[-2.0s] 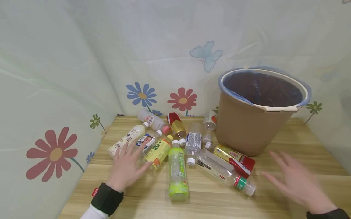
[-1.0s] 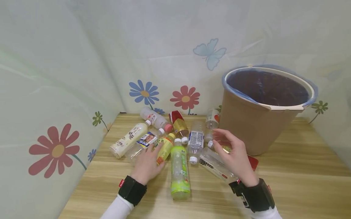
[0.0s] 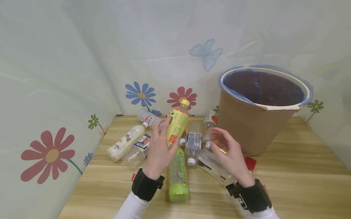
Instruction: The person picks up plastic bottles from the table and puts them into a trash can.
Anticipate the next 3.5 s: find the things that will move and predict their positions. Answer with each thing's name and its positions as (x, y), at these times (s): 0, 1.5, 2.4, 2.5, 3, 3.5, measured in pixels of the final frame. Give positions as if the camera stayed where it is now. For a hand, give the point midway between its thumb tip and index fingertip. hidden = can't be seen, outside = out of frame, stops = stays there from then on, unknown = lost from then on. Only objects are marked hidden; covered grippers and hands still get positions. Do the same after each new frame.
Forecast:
yellow-label bottle with yellow cap: (177, 125) (206, 136) (214, 129) (215, 125) (234, 82) (252, 64)
left hand: (177, 127) (199, 137) (193, 133) (192, 132) (190, 131) (189, 131)
right hand: (213, 136) (212, 133) (218, 127) (220, 123) (237, 83) (254, 63)

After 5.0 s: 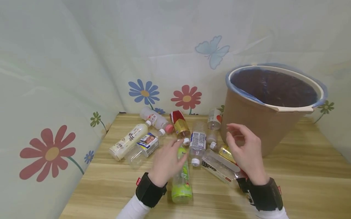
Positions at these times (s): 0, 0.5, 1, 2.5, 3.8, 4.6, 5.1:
green-label bottle with white cap: (182, 175) (182, 175) (179, 171) (190, 143) (198, 142) (209, 130) (237, 83)
left hand: (188, 146) (188, 155) (184, 157) (192, 134) (184, 136) (186, 136) (195, 135)
right hand: (228, 129) (218, 134) (212, 137) (200, 138) (202, 138) (216, 127) (243, 83)

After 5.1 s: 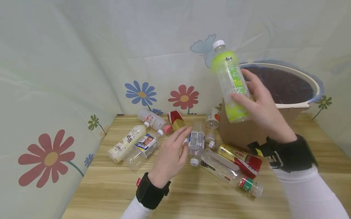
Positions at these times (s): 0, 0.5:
green-label bottle with white cap: (231, 82) (266, 59)
right hand: (238, 82) (266, 59)

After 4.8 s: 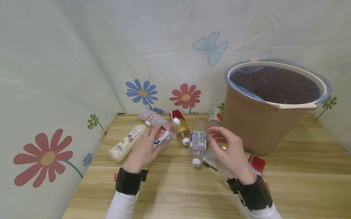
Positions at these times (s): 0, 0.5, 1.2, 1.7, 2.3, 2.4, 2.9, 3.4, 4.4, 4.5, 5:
clear water bottle with blue portrait label: (161, 136) (180, 132) (193, 135) (199, 136) (198, 136) (200, 135) (205, 130) (209, 113) (265, 63) (266, 66) hidden
left hand: (166, 134) (181, 129) (190, 130) (187, 131) (188, 132) stops
right hand: (211, 135) (205, 135) (204, 129) (206, 130) (203, 133) (204, 132) (210, 128) (213, 110) (262, 66) (264, 68) (256, 80)

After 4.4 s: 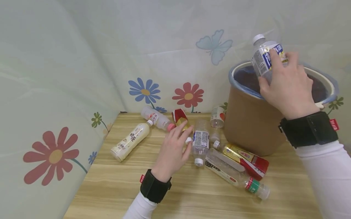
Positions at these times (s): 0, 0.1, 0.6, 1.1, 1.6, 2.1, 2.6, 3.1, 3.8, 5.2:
cream milk tea bottle: (131, 141) (131, 141) (131, 141) (131, 141) (131, 141) (132, 139) (132, 140) (136, 141) (150, 149) (153, 150)
left hand: (195, 133) (195, 134) (193, 134) (179, 132) (160, 128) (145, 130) (139, 135) (139, 139) (151, 144) (154, 149)
right hand: (268, 65) (269, 67) (261, 79) (230, 119) (203, 133) (201, 135) stops

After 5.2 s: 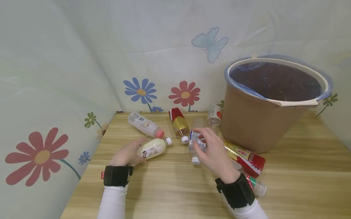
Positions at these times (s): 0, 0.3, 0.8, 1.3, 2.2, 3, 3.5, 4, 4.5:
cream milk tea bottle: (150, 150) (154, 142) (174, 127) (182, 130) (193, 129) (196, 128) (204, 116) (223, 68) (261, 54)
left hand: (151, 148) (157, 139) (175, 125) (183, 127) (182, 127) (181, 128) (182, 128) (187, 130) (184, 130)
right hand: (195, 135) (196, 136) (196, 132) (195, 129) (197, 128) (199, 128) (207, 115) (227, 71) (265, 58)

